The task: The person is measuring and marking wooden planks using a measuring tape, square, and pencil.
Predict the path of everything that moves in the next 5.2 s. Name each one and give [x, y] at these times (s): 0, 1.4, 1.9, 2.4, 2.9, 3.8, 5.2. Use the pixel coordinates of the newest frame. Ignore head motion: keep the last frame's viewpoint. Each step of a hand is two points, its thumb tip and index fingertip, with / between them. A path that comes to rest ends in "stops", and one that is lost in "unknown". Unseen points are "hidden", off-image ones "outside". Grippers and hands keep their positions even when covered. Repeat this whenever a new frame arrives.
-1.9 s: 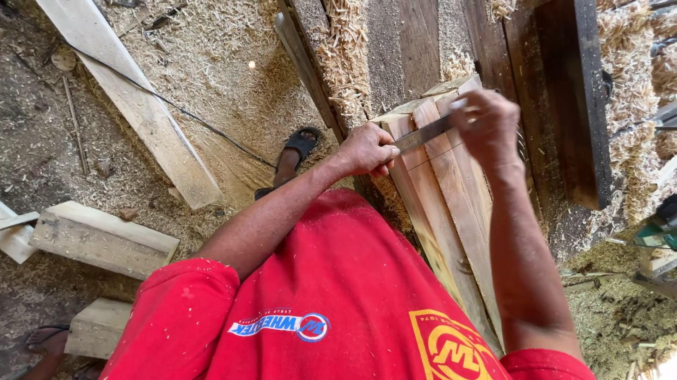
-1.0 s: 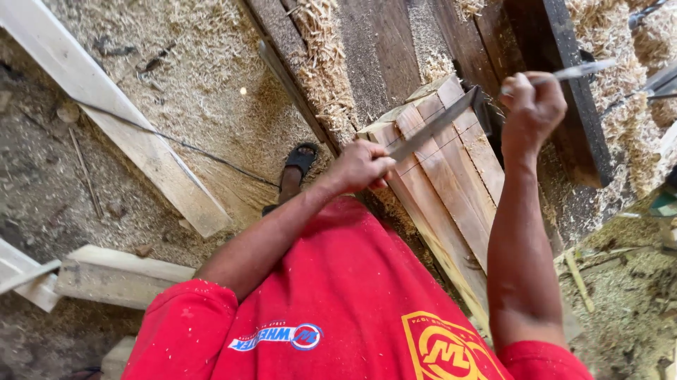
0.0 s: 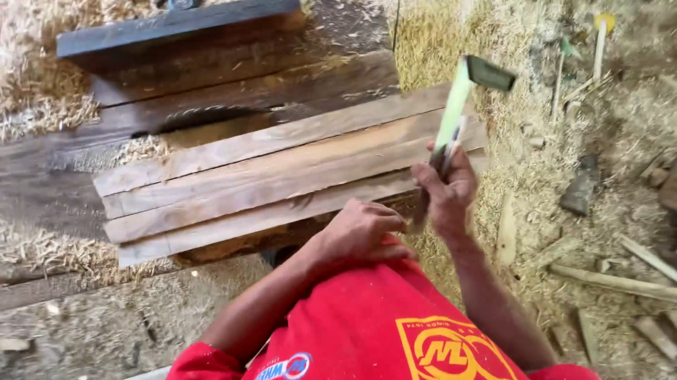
metal try square with dark handle: [451, 121] [394, 92] [394, 92] [404, 90] stops
white ballpoint pen: [453, 146] [533, 160] [531, 161] [553, 159] [580, 149] [499, 96] [495, 101]
left hand: [406, 244]/[397, 227] [366, 105]/[384, 82] [373, 102]/[389, 81] stops
right hand: [417, 168]/[428, 158] [531, 158]/[518, 152] [518, 155]/[506, 158] [532, 146]/[509, 154] [570, 130]/[531, 144] [474, 85]/[475, 82] [474, 83]/[473, 82]

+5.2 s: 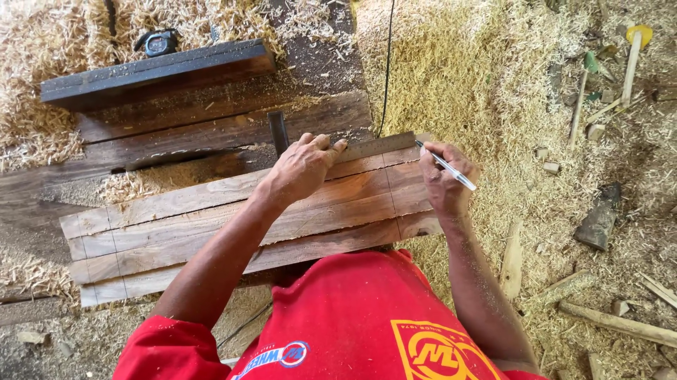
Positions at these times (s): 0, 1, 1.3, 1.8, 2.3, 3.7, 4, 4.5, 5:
metal try square with dark handle: [354, 151] [404, 170] [414, 183] stops
white ballpoint pen: [446, 166] [438, 211] [517, 222] [536, 225] [509, 210] [467, 226] [471, 234] [465, 237] [463, 250]
left hand: [321, 162]/[343, 140] [370, 142]/[373, 127] [381, 139]/[388, 122] [389, 143]/[395, 124] [410, 170]/[397, 124] [416, 203]/[383, 124] stops
right hand: [424, 147]/[425, 144] [423, 222]/[418, 211] [494, 228]/[484, 222] [517, 214]/[499, 213] [502, 187]/[485, 188] [450, 216]/[445, 209] [454, 221]/[448, 215] [453, 226]/[448, 219] [453, 236]/[449, 230]

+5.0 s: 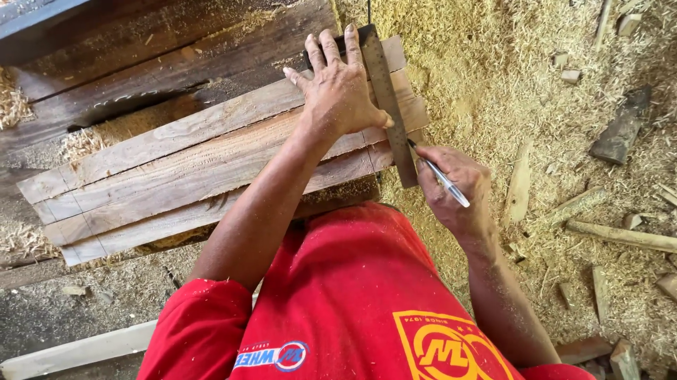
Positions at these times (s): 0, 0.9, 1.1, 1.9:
metal try square with dark handle: [387, 100] [386, 101] [331, 54] hidden
white ballpoint pen: [439, 174] [485, 200] [451, 218] [331, 318]
left hand: [388, 127]/[341, 27] [355, 76]/[340, 32] [280, 57]/[269, 34] outside/[292, 375]
right hand: [427, 160]/[423, 153] [460, 194]/[456, 212] [442, 221]/[434, 222] [311, 330]/[308, 327]

